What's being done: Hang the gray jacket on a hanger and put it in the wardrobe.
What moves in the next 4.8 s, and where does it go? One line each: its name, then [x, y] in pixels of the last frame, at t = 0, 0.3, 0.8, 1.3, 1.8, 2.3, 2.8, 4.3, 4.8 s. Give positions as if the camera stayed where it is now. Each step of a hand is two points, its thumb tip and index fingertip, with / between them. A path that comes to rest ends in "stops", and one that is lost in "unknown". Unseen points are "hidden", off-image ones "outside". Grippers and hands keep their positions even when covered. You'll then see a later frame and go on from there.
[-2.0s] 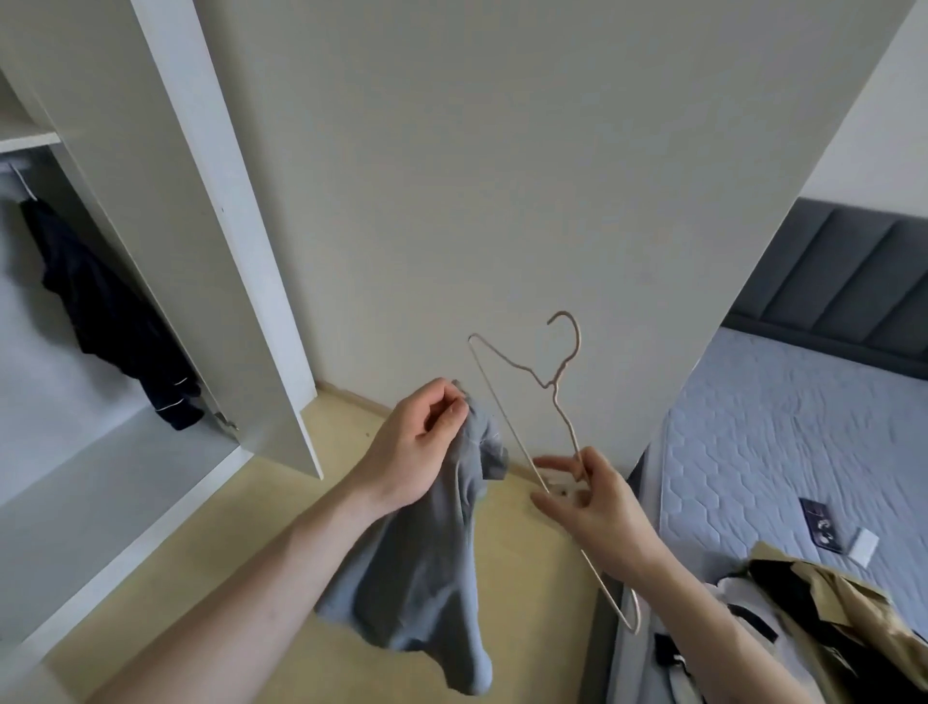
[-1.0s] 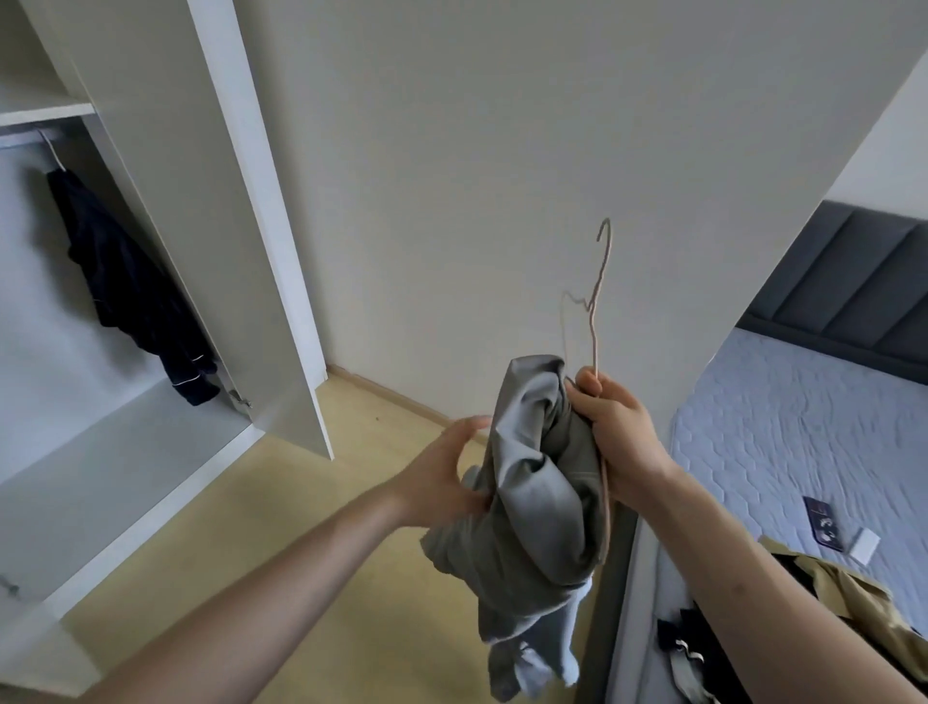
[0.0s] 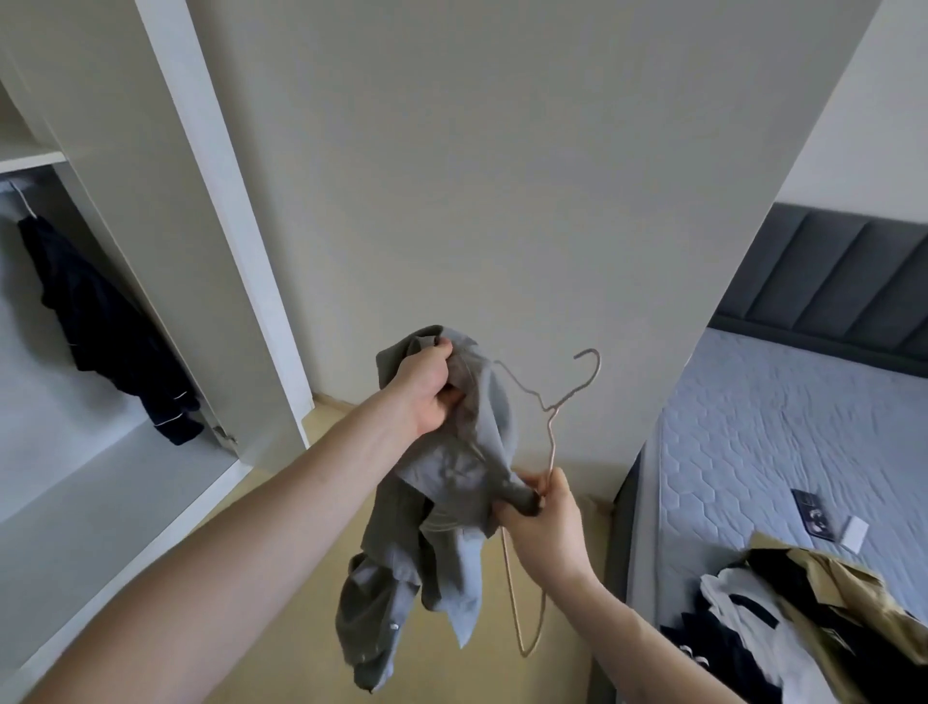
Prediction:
gray jacket: [435, 486] [457, 522] [521, 560] [471, 496] [473, 501] [437, 430] [450, 409] [176, 449] [246, 420]
pink wire hanger: [536, 464] [593, 382] [562, 367] [576, 419] [610, 340] [482, 292] [502, 269] [312, 334] [301, 342]
left hand: [454, 338]/[465, 347] [446, 396]/[459, 403] [501, 419]/[503, 435] [489, 310]/[453, 338] [405, 404]/[399, 417] [454, 353]/[424, 341] [327, 349]/[322, 366] [134, 272]/[125, 290] [235, 243]/[199, 290]
right hand: [493, 507]/[521, 493] [541, 420]/[570, 420] [548, 398]/[579, 395] [548, 449]/[572, 454] [567, 369]/[585, 381] [482, 336]/[512, 324] [499, 307]/[516, 296] [368, 308]/[345, 334] [331, 325]/[361, 358]

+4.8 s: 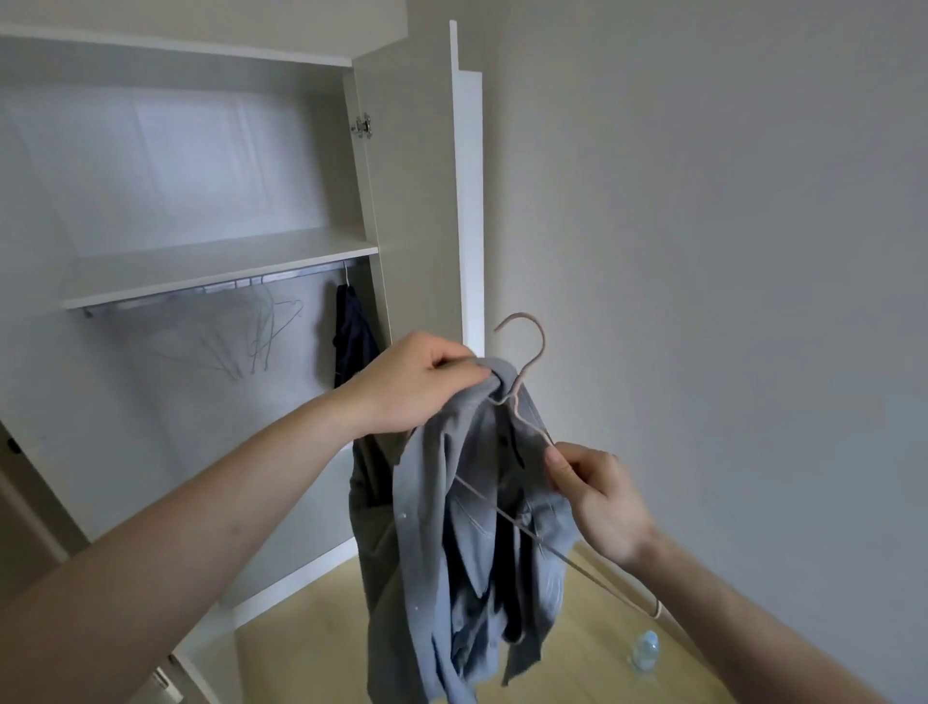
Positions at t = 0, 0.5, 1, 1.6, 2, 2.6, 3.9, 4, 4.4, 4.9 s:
gray jacket: [457, 530] [463, 496] [421, 484] [418, 494] [448, 460] [516, 458] [433, 419] [411, 406] [362, 393] [345, 375]
pink wire hanger: [515, 457] [535, 440] [518, 368] [485, 388] [457, 389] [466, 284] [390, 304] [370, 294] [336, 297] [329, 285]
left hand: [490, 365]/[451, 399] [488, 368]/[485, 376] [446, 306]/[441, 332] [409, 321]/[407, 342] [381, 339]/[392, 344] [426, 325]/[434, 340] [436, 362]/[398, 351] [398, 352]/[384, 348] [340, 341]/[326, 346] [290, 304]/[284, 301]
right hand: [547, 450]/[568, 490] [569, 430]/[591, 479] [596, 481]/[591, 466] [578, 412]/[591, 437] [565, 297]/[573, 327] [429, 456]/[444, 458] [475, 377]/[480, 397] [452, 370]/[455, 389] [392, 353]/[388, 366] [363, 337]/[361, 348]

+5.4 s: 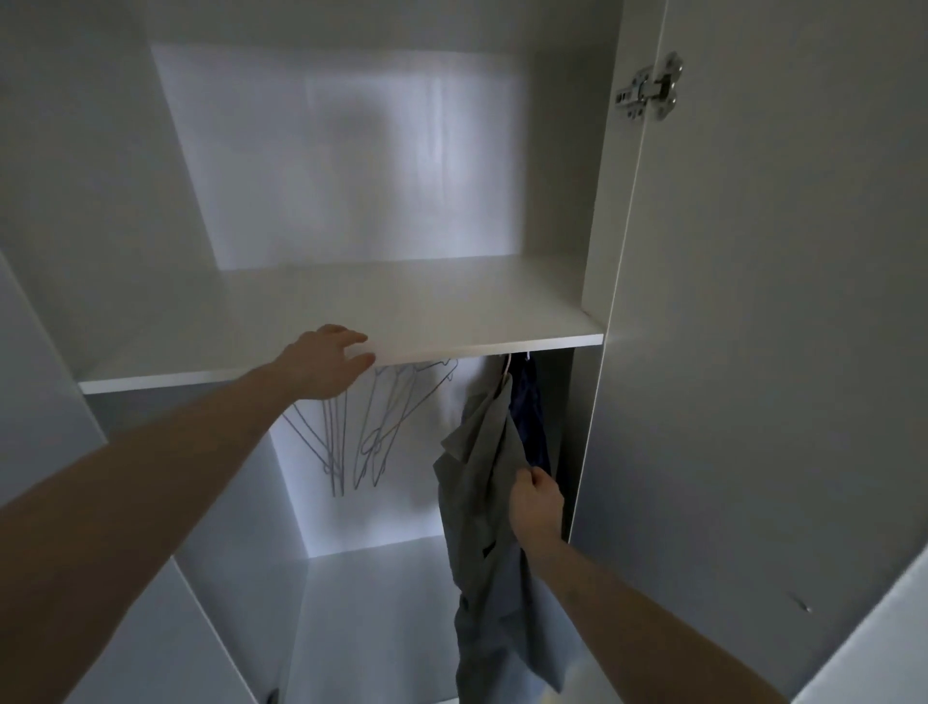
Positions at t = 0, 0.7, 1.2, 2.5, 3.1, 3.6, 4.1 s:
gray jacket: [493, 544] [497, 499] [492, 494] [470, 466] stops
white wire hanger: hidden hidden hidden [386, 430] [374, 422] [363, 425] [397, 415]
right hand: [522, 476]/[515, 494] [509, 408]/[497, 420] [509, 401]/[508, 404] [394, 428]/[402, 423] [364, 419]/[379, 420] [365, 419]/[372, 413] [404, 421]/[395, 427]

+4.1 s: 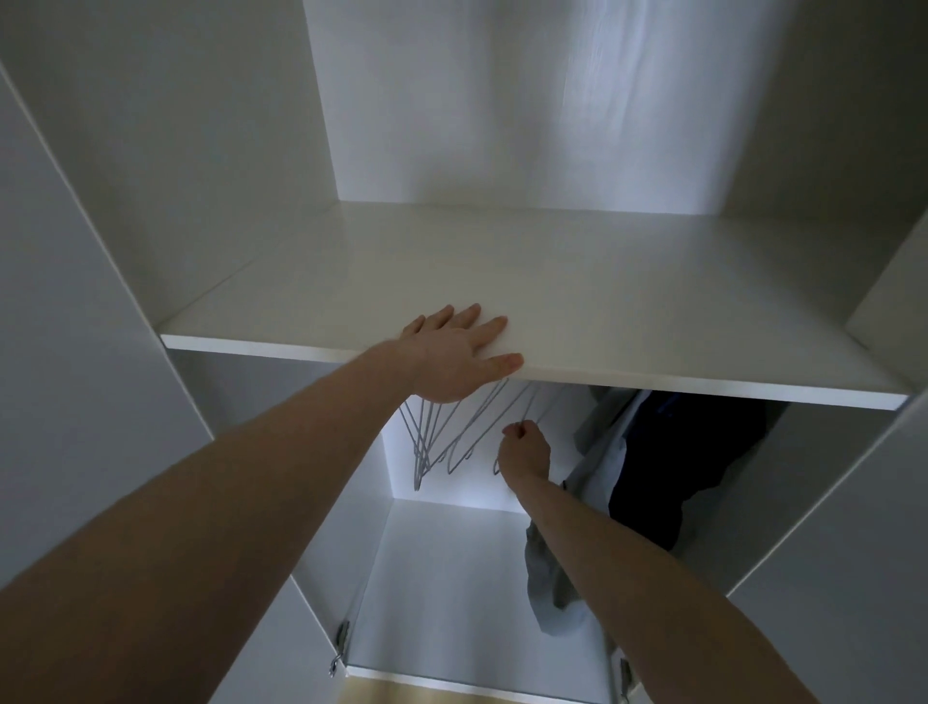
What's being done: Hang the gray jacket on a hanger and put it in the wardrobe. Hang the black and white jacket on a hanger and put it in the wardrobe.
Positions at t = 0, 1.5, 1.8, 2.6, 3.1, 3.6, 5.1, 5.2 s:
white wire hanger: [515, 421] outside hidden hidden hidden hidden hidden hidden
left hand: [511, 356]/[497, 311] outside/[553, 700] outside unknown
right hand: [522, 431]/[509, 434] outside unknown

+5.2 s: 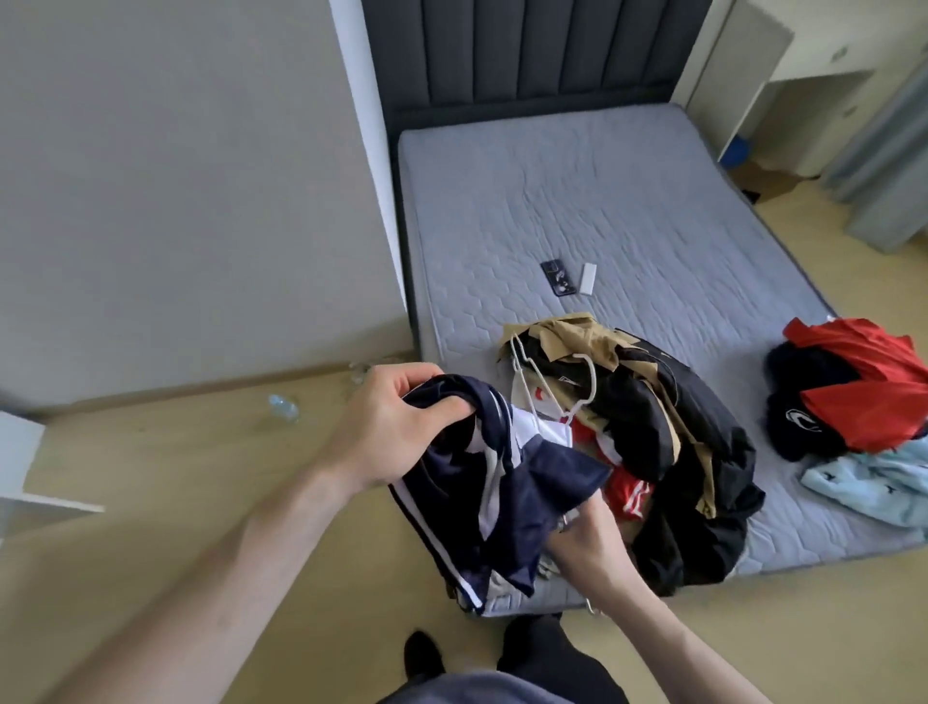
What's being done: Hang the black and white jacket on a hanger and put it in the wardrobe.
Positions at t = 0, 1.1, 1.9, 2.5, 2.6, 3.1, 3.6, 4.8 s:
white wire hanger: [551, 428] [327, 468] [185, 397] [294, 407] [313, 419] [61, 451] [116, 430] outside
black and white jacket: [493, 486] [225, 483] [341, 550] [295, 558] [271, 568] [237, 583] [349, 543] [257, 467]
left hand: [466, 403]/[445, 422] outside/[14, 396] [210, 572]/[198, 525] [79, 494]/[133, 513] [63, 494]/[138, 500] [69, 489]/[84, 514] [246, 605]/[267, 574] [265, 633]/[243, 659]
right hand: [520, 519]/[536, 488] [310, 564]/[321, 501] [177, 444]/[240, 448] [262, 464]/[342, 457] [254, 526]/[339, 470] [86, 524]/[98, 523] [120, 497]/[148, 490] outside

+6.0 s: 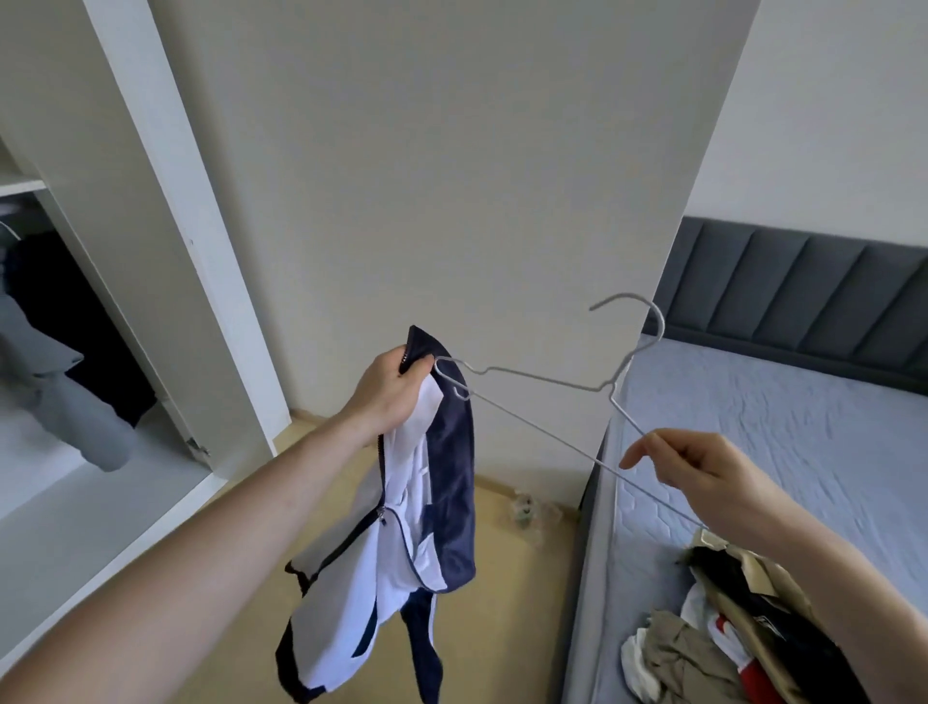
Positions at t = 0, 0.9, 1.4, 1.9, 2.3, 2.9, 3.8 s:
white wire hanger: [587, 414] [531, 433] [554, 412] [555, 312] [539, 295] [467, 248] [541, 281]
black and white jacket: [392, 523] [471, 500] [468, 448] [454, 421] [439, 423] [470, 383] [520, 439]
left hand: [427, 353]/[420, 375] [495, 368]/[483, 389] [504, 337]/[478, 343] [487, 238]/[441, 255] [463, 220]/[419, 246] [377, 231]/[357, 259] [470, 285]/[432, 312]
right hand: [651, 432]/[627, 466] [562, 434]/[577, 482] [583, 411]/[599, 464] [618, 448]/[600, 439] [570, 439]/[564, 438] [680, 318]/[673, 322] [586, 427]/[601, 401]

